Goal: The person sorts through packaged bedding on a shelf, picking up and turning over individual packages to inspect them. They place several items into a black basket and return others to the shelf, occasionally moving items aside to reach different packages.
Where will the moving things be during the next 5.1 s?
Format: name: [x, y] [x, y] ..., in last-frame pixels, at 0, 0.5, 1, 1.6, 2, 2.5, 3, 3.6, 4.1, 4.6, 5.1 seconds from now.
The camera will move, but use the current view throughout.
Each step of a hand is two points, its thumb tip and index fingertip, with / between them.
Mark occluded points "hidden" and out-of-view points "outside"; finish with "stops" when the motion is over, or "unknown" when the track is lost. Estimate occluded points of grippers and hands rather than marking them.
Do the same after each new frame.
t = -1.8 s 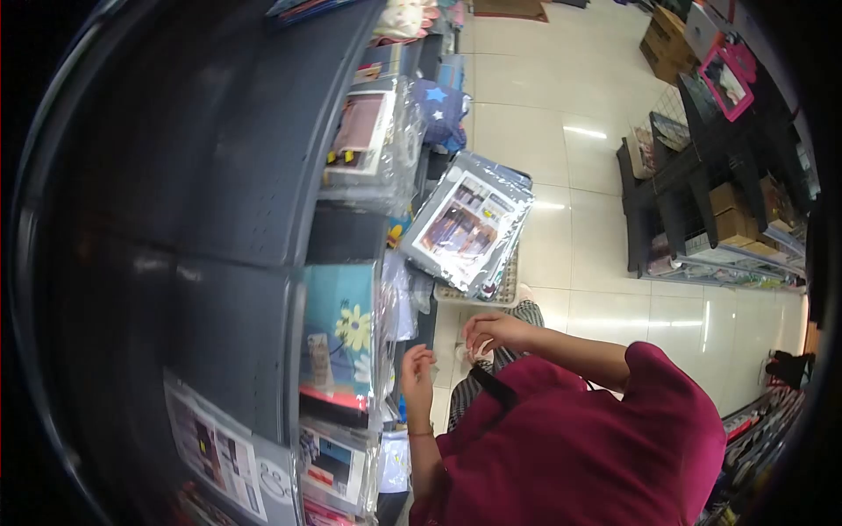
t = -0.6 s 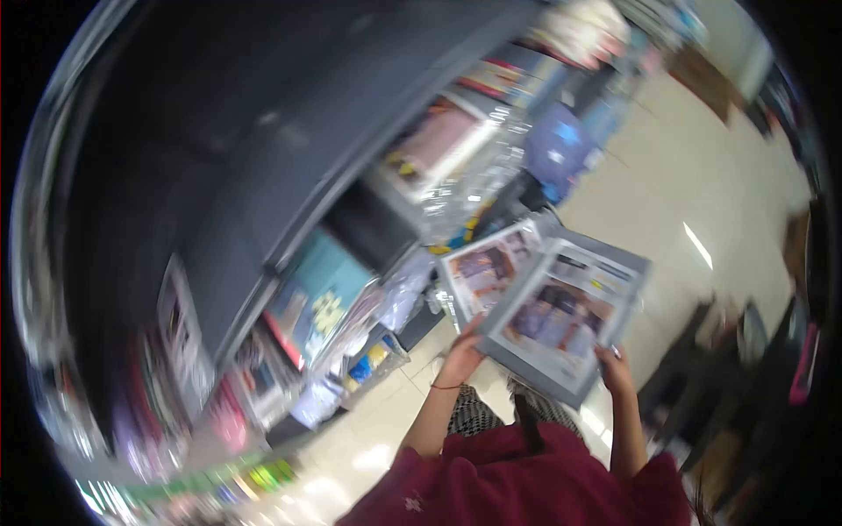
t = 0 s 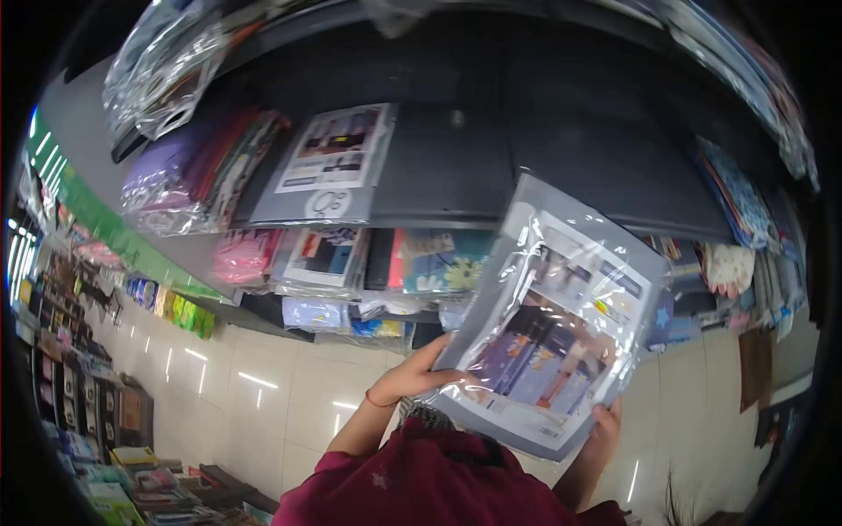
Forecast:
grey bedding package with photo insert: [553, 320] [328, 207] [326, 167] [342, 158] [342, 158] [342, 158] [342, 158] [342, 158] [342, 158] hidden hidden
grey bedding package with yellow cartoon print: [559, 362] [559, 362] [559, 362] [559, 362] [559, 362] [567, 374] [564, 375] [614, 393] [388, 197] [330, 156] [327, 155]
left hand: [461, 377]/[470, 333] [274, 245]/[268, 218] [274, 189]/[268, 172] [282, 220]/[284, 212] [462, 321]/[468, 325] [542, 336]/[553, 326] [553, 337]/[560, 326] [553, 374]/[556, 366] [299, 259]/[294, 243] [272, 175]/[267, 166] [264, 178]/[260, 164]
right hand: [593, 414]/[599, 375] [387, 271]/[398, 247] [355, 189]/[375, 180] [467, 333]/[466, 309] [515, 435]/[516, 427] [542, 411]/[539, 410] [533, 404]/[532, 412] [562, 420]/[561, 406] [443, 289]/[460, 264] [361, 165]/[373, 152] [363, 174]/[392, 154]

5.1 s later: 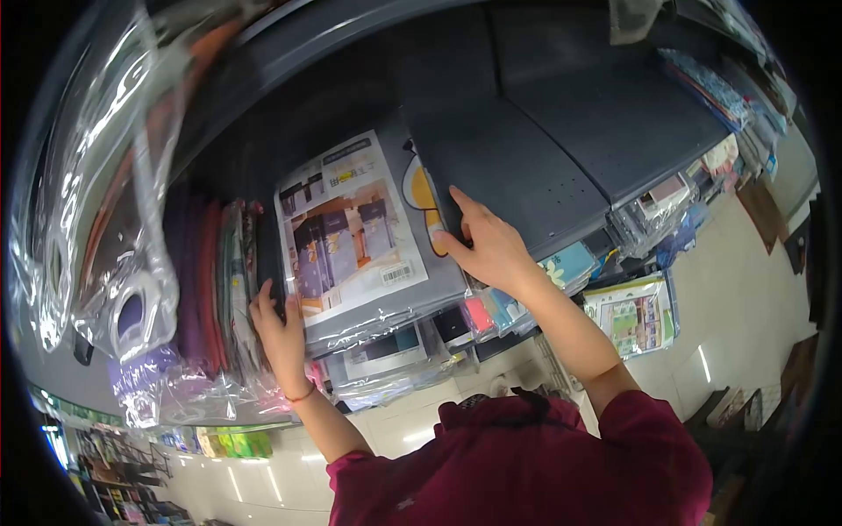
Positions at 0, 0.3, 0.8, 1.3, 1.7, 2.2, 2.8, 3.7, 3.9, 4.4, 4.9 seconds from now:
grey bedding package with yellow cartoon print: [362, 230] [372, 233] [380, 214] [380, 214] [380, 214] [380, 214] hidden hidden hidden hidden hidden
green and white bedding package: [629, 317] [629, 317] [629, 317] [634, 321] [640, 320] [684, 317] [413, 266] [357, 223] stops
left hand: [291, 299]/[271, 283] [305, 312]/[293, 296] [596, 327]/[599, 323] [605, 306]/[604, 287] [612, 305]/[612, 293] [663, 344]/[665, 338] [345, 346]/[332, 351] [373, 363]/[355, 350] [595, 362]/[598, 356] [616, 332]/[619, 312] [600, 309]/[603, 301]
right hand: [447, 239]/[462, 197] [549, 297]/[545, 264] [633, 368]/[627, 366] [631, 354]/[626, 357] [639, 348]/[633, 351] [682, 369]/[677, 349] [530, 274]/[518, 213] [604, 316]/[598, 302] [612, 370]/[607, 362] [658, 355]/[658, 345] [638, 298]/[635, 289]

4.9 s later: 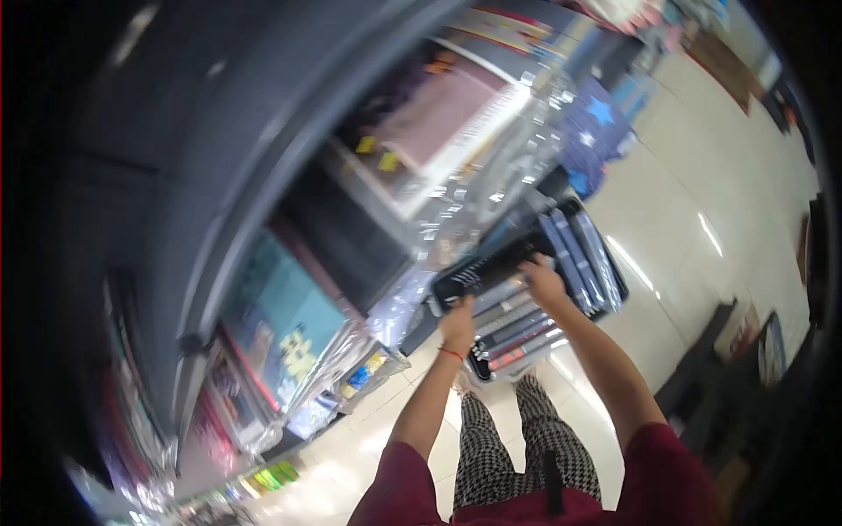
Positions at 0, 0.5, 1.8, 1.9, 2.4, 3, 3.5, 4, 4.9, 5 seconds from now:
blue-grey sheet package with tan stripes: [493, 267] [532, 516] [161, 294] stops
grey sheet package with blue stripe: hidden hidden hidden hidden [508, 293] [518, 304] hidden [105, 301] [137, 265] [137, 265]
left hand: [465, 315]/[470, 299] outside [140, 384]/[126, 371] [165, 417]/[153, 410] [472, 341]/[458, 318] [487, 352]/[468, 339] unknown

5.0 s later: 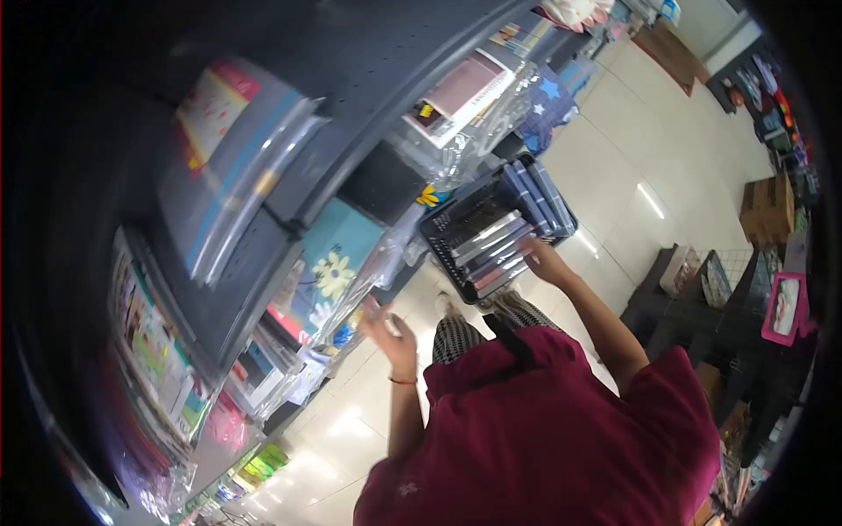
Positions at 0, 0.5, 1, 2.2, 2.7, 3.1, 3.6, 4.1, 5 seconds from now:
grey sheet package with orange logo: [501, 280] [511, 276] [527, 266] [184, 163] [223, 167] stops
grey sheet package with coral lettering and pink label: [497, 271] [497, 271] [497, 271] [497, 271] [497, 271] [497, 271] [510, 270] [553, 261] [184, 187]
left hand: [389, 320]/[381, 305] [483, 297]/[475, 294] [492, 299]/[477, 299] [187, 269]/[172, 279] [256, 316]/[242, 314] [475, 321]/[463, 309] [491, 287]/[484, 293] [498, 294]/[496, 307] [206, 330]/[200, 337]
right hand: [524, 258]/[517, 242] [535, 264]/[544, 250] [557, 252]/[566, 244] [286, 104]/[307, 78] [469, 167]/[464, 159] [570, 271]/[567, 262] [535, 260]/[540, 252] [596, 230]/[599, 226] [340, 121]/[341, 92]

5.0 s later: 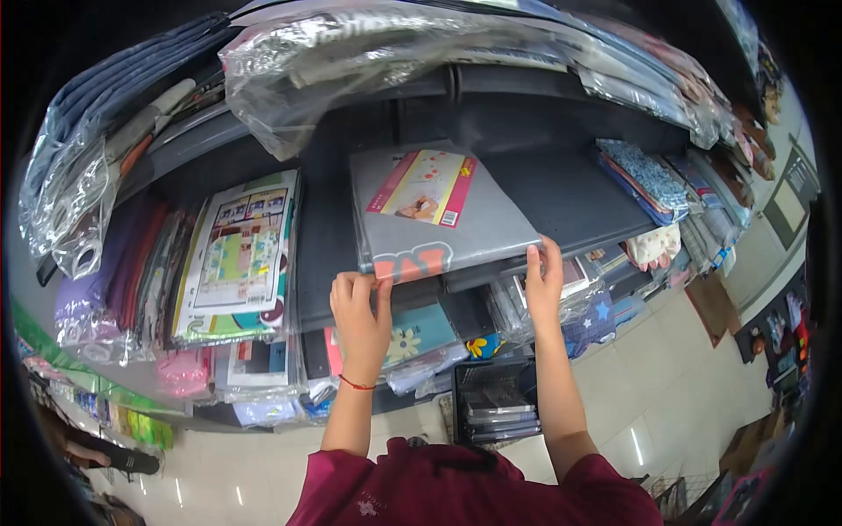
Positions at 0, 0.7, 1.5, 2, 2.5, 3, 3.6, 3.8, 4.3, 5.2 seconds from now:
blue sheet package with pale cross lines: hidden hidden [506, 432] [526, 416] [620, 302] [430, 177] [441, 191] stops
grey striped sheet package with blue label: hidden hidden hidden hidden hidden hidden hidden hidden [502, 431] [579, 380]
left hand: [387, 282]/[375, 282] [359, 246]/[353, 245] [479, 442]/[466, 436] [484, 419]/[478, 422] [539, 363]/[512, 355] [388, 223]/[372, 222] [373, 232]/[359, 223] [394, 320]/[387, 310] [476, 445]/[465, 443] [550, 380]/[535, 385]
right hand: [530, 249]/[533, 237] [523, 238]/[531, 221] [535, 436]/[538, 431] [555, 408]/[562, 415] [683, 393]/[680, 395] [523, 197]/[523, 189] [557, 268]/[563, 248] [573, 377]/[573, 371] [535, 439]/[541, 430] [632, 401]/[632, 409]

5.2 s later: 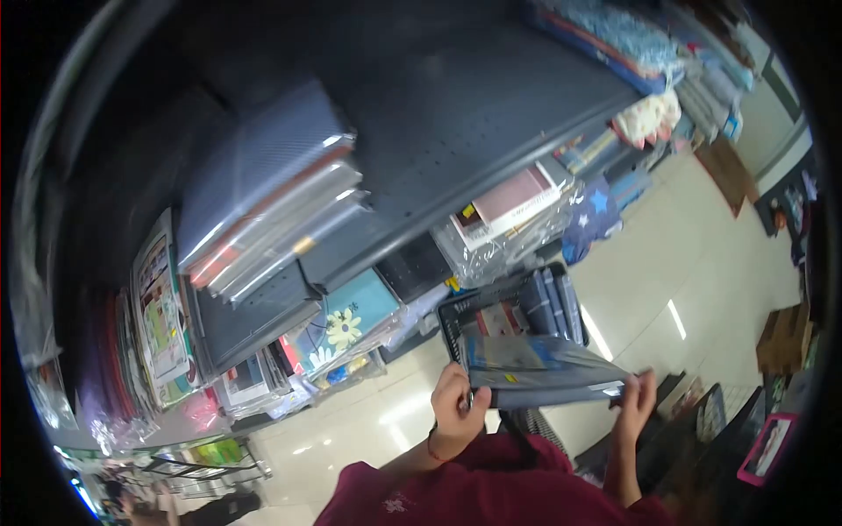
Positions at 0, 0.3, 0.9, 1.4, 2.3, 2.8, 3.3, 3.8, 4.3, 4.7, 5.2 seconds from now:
grey striped sheet package with blue label: [542, 368] [499, 375] [206, 162] [221, 171] [225, 177] stops
grey and purple patterned sheet package: hidden hidden hidden hidden [507, 366] [505, 364] [567, 395] [244, 220] [253, 138] [252, 151] [205, 163]
left hand: [487, 386]/[464, 396] outside/[349, 520] [170, 254]/[168, 264] [170, 263]/[155, 237] [477, 388]/[467, 379] [472, 377]/[461, 365] [439, 452]/[449, 442] [163, 398]/[150, 390] [161, 261]/[158, 252] [164, 263]/[146, 246] [414, 378]/[406, 358]
right hand: [630, 377]/[630, 387] [663, 478]/[677, 465] [331, 124]/[350, 133] [311, 129]/[339, 129] [544, 363]/[547, 354] [542, 358]/[542, 348] [663, 467]/[663, 465] [364, 321]/[389, 317] [319, 109]/[312, 95] [284, 125]/[302, 78] [555, 333]/[548, 327]

